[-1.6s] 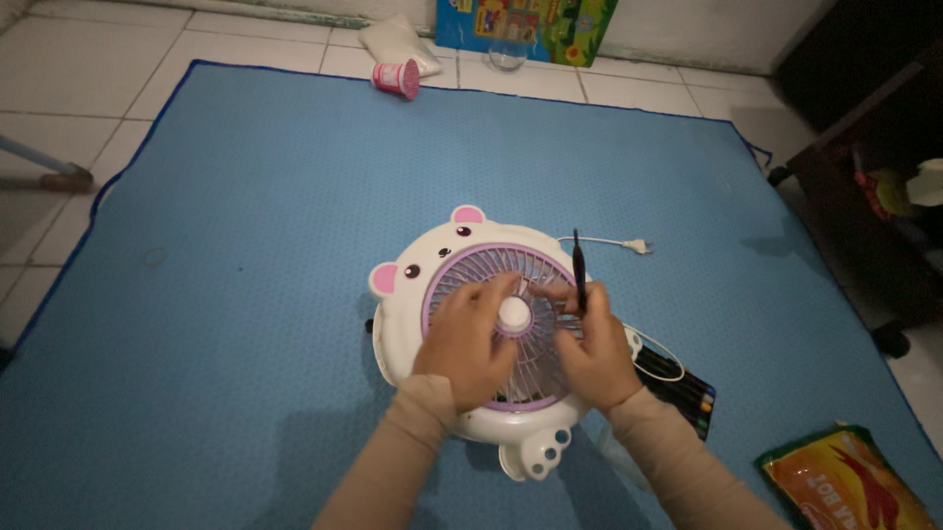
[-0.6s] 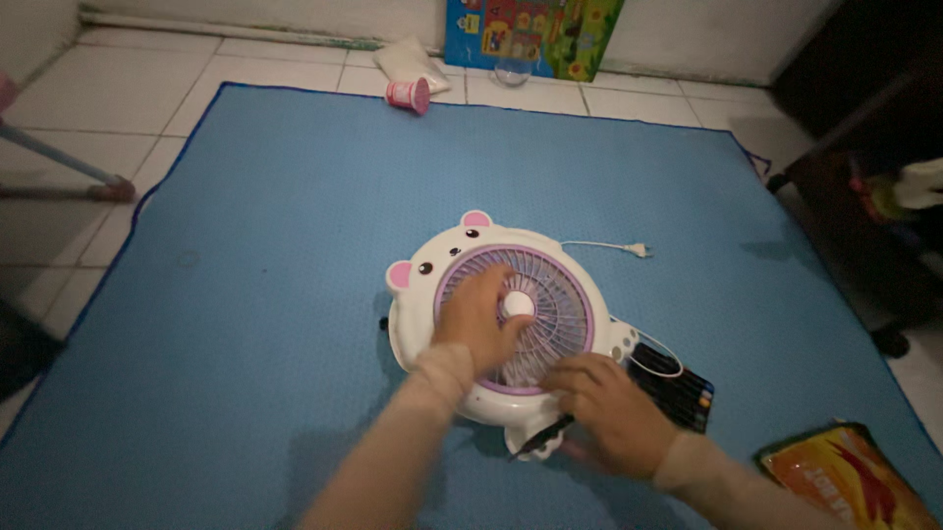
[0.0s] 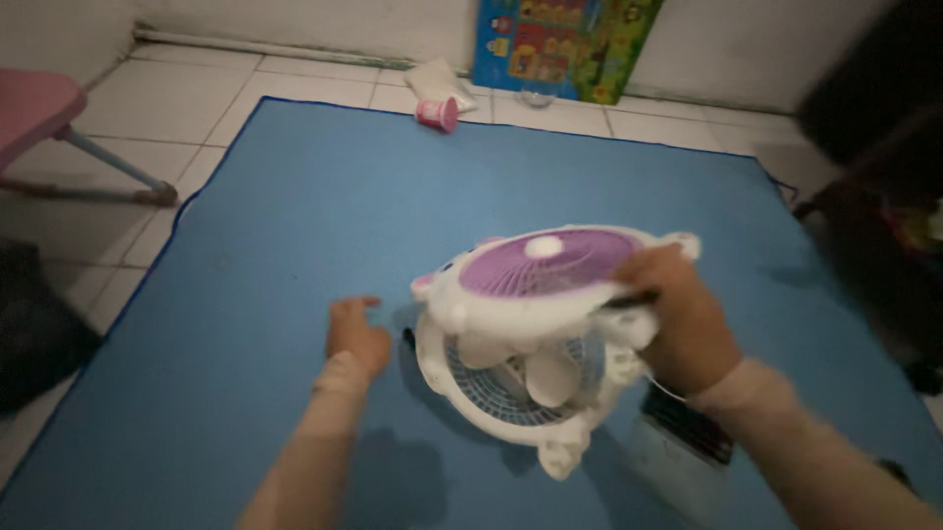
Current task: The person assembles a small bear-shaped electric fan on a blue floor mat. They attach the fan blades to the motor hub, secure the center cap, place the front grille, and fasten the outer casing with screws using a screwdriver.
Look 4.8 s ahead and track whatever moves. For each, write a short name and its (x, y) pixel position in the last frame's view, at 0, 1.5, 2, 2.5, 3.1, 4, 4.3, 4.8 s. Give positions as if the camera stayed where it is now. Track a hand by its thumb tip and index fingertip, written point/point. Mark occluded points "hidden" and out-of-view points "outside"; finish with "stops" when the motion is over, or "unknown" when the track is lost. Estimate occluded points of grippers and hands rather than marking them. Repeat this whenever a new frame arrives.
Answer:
bear-shaped front fan cover with purple grille: (539, 277) (478, 378) (480, 382) (476, 383) stops
black screwdriver with red end: (631, 300) (655, 309) (665, 301) (663, 299) (663, 300) (650, 307) stops
black plastic paw insert: (408, 339) (613, 329) (605, 334) (602, 327) (601, 340) (601, 346) (594, 336) (599, 329)
left hand: (378, 327)/(376, 297) (607, 368)/(611, 303) (592, 361)/(585, 334) (601, 348)/(579, 352) (572, 336)/(592, 330) (592, 362)/(573, 356) (596, 347)/(567, 346) (592, 336)/(582, 320)
right hand: (610, 316)/(626, 288) (619, 351)/(629, 330) (620, 331)/(637, 325) (621, 328)/(637, 325) (623, 328)/(636, 329) (610, 336)/(627, 332) stops

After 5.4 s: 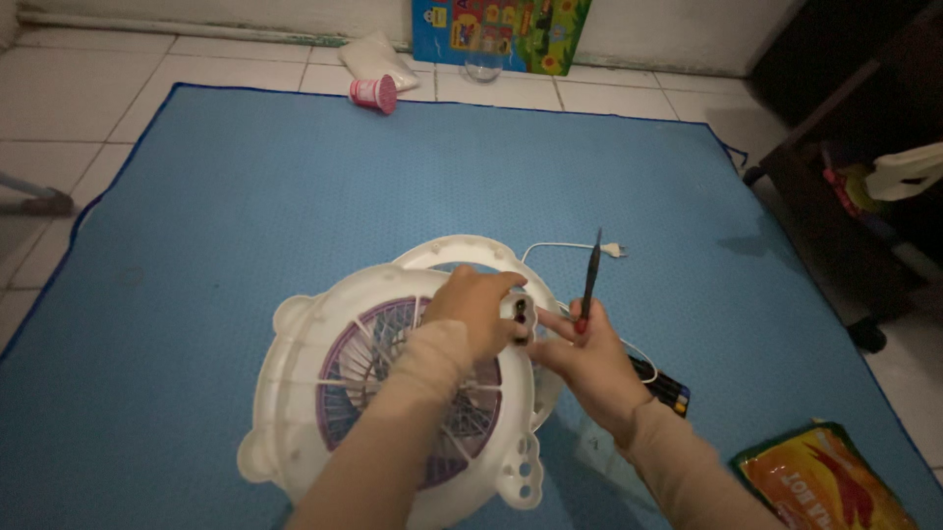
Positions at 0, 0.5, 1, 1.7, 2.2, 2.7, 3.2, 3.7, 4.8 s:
bear-shaped front fan cover with purple grille: (401, 389) (406, 382) (399, 389) (384, 398) (485, 262) (481, 246) (495, 221) (469, 220) (465, 216)
black screwdriver with red end: (591, 281) (593, 288) (589, 277) (555, 297) (608, 281) (619, 287) (631, 286) (629, 280) (564, 301)
black plastic paw insert: (520, 318) (533, 317) (522, 314) (516, 336) (426, 316) (434, 361) (432, 335) (442, 353) (467, 342)
left hand: (521, 332)/(520, 280) (530, 337)/(519, 330) (521, 338)/(503, 295) (520, 364)/(529, 315) (427, 315)/(421, 309) (424, 357)/(418, 348) (431, 340)/(421, 331) (434, 353)/(437, 345) (458, 346)/(460, 333)
right hand: (536, 346)/(563, 314) (547, 338)/(569, 315) (554, 320)/(572, 313) (526, 331)/(524, 330) (551, 331)/(571, 310) (558, 348)/(580, 322) (558, 338)/(582, 309) (560, 316)/(578, 288) (476, 334)/(513, 309)

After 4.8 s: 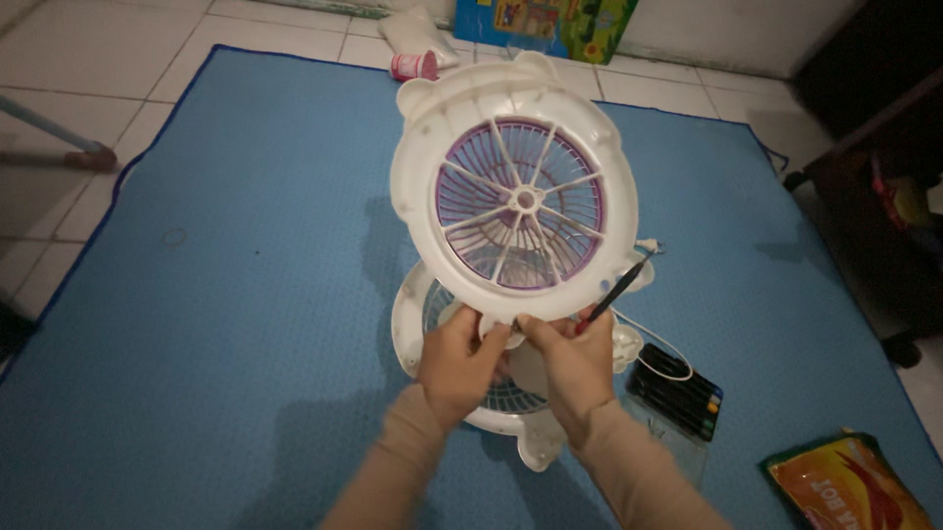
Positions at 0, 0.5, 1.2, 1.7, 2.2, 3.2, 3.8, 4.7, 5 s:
bear-shaped front fan cover with purple grille: (520, 199) (527, 205) (520, 218) (641, 204) (644, 196) (428, 230) (426, 235) (448, 234) (442, 232)
white rear fan housing with blades and cord: (501, 346) (501, 346) (499, 346) (475, 279) (401, 230) (394, 276) stops
black screwdriver with red end: (616, 291) (595, 308) (646, 281) (754, 285) (751, 283) (532, 288) (466, 317) (438, 307) (448, 291)
black plastic paw insert: (513, 325) (509, 331) (563, 331) (675, 302) (671, 298) (447, 338) (448, 331) hidden hidden
left hand: (504, 328)/(504, 316) (502, 327)/(505, 300) (471, 287)/(453, 280) (414, 296)/(411, 291) (335, 246)/(329, 241) (444, 326)/(451, 325) (436, 325)/(449, 329) (413, 337)/(437, 321) (395, 346)/(416, 329)
right hand: (523, 318)/(560, 296) (518, 324)/(525, 298) (567, 310)/(566, 285) (680, 287)/(685, 287) (678, 287)/(671, 278) (456, 320)/(491, 306) (459, 346)/(461, 308) (460, 326)/(452, 305) (454, 328)/(459, 302)

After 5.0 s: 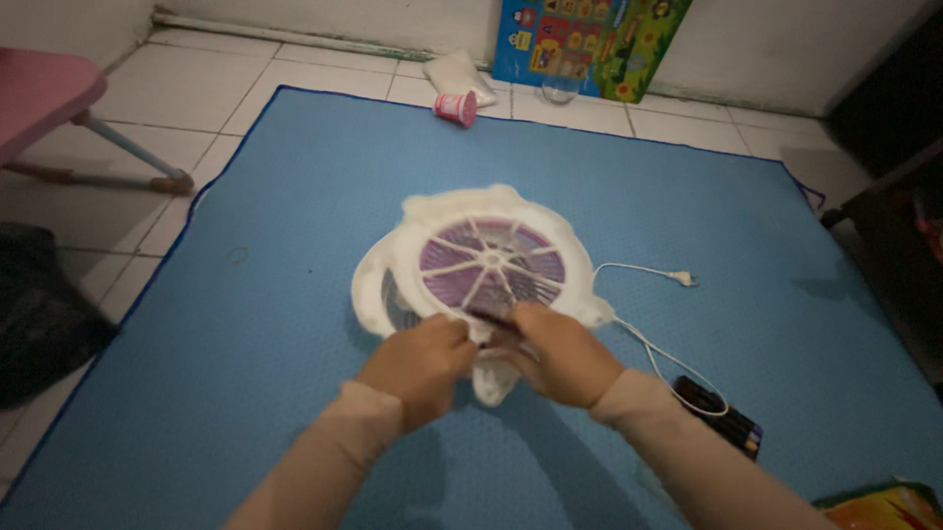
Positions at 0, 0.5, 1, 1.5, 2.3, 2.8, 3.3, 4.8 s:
bear-shaped front fan cover with purple grille: (492, 264) (463, 240) (454, 241) (449, 259) (455, 264) (453, 265) (456, 267) (464, 264)
black screwdriver with red end: (495, 319) (601, 237) (606, 219) (556, 291) (545, 337) (602, 258) (585, 255) (552, 284)
black plastic paw insert: hidden (475, 332) (452, 333) (423, 357) (411, 373) (418, 376) stops
black plastic paw insert: (579, 271) (579, 271) (577, 247) (529, 331) (539, 331) (545, 331) (546, 336) (548, 328)
left hand: (443, 369)/(463, 355) (455, 358)/(463, 352) (435, 356)/(437, 352) (416, 383)/(408, 370) (516, 360)/(514, 355) (521, 360)/(519, 353) stops
right hand: (499, 355)/(505, 331) (598, 280)/(608, 267) (579, 260)/(600, 250) (554, 335)/(565, 310) (561, 344)/(553, 330) (566, 308)/(595, 299) (562, 330)/(581, 303) (549, 343)/(546, 309)

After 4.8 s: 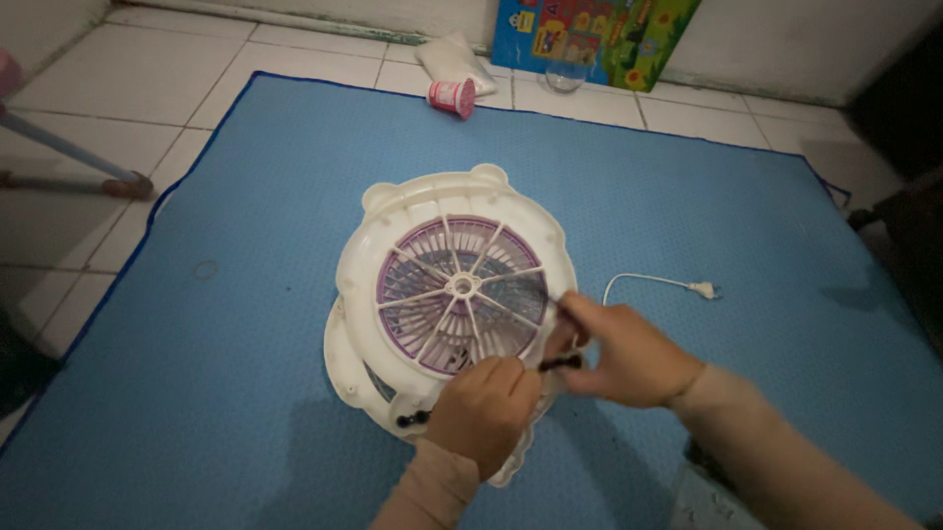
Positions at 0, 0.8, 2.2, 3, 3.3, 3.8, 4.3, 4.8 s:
bear-shaped front fan cover with purple grille: (461, 289) (462, 288) (459, 288) (459, 284) (452, 287) (463, 290) (457, 298) (434, 312)
black screwdriver with red end: (563, 312) (569, 297) (583, 288) (608, 283) (621, 299) (646, 339) (643, 335) (528, 416)
black plastic paw insert: (413, 420) (413, 416) (413, 415) (420, 411) (420, 417) (418, 427) (450, 420) (469, 420)
left hand: (530, 396)/(522, 394) (545, 395)/(528, 387) (536, 397)/(536, 388) (537, 395)/(529, 398) (539, 395)/(537, 395) (547, 418)/(541, 389) (441, 452)/(437, 437) (457, 462)/(455, 462)
right hand: (560, 380)/(557, 341) (558, 365)/(579, 342) (569, 364)/(586, 336) (573, 350)/(591, 328) (570, 350)/(595, 339) (570, 356)/(595, 357) (573, 351)/(568, 347) (531, 440)/(527, 394)

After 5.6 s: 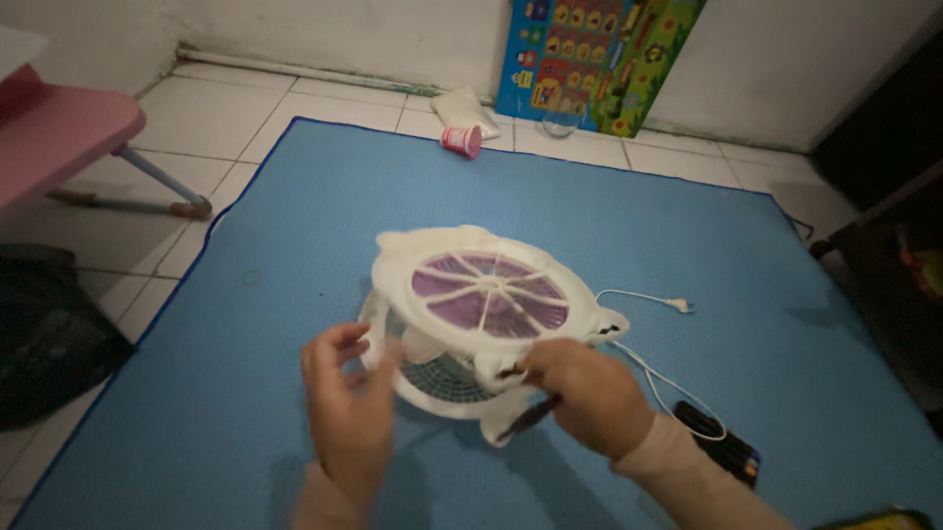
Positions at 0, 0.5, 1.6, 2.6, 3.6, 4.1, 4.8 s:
bear-shaped front fan cover with purple grille: (488, 291) (471, 335) (518, 238) (460, 296) (466, 319) (464, 317) (458, 327)
black screwdriver with red end: (530, 417) (515, 456) (660, 300) (591, 394) (600, 383) (600, 361) (596, 368)
black plastic paw insert: (511, 371) (511, 433) hidden (580, 302) (568, 294) (561, 290) (558, 299)
black plastic paw insert: (609, 330) (581, 373) (584, 327) (533, 409) (549, 397) (553, 386) (543, 404)
left hand: (424, 356)/(385, 328) (491, 458)/(486, 451) (574, 249)/(564, 221) (600, 279)/(594, 283) (406, 295)/(387, 297) (399, 295)/(359, 291) (392, 309)/(352, 302)
right hand: (543, 387)/(534, 373) (531, 443)/(529, 435) (588, 335)/(622, 335) (545, 404)/(566, 428) (561, 394)/(573, 410) (561, 378)/(578, 392) (552, 395)/(579, 402)

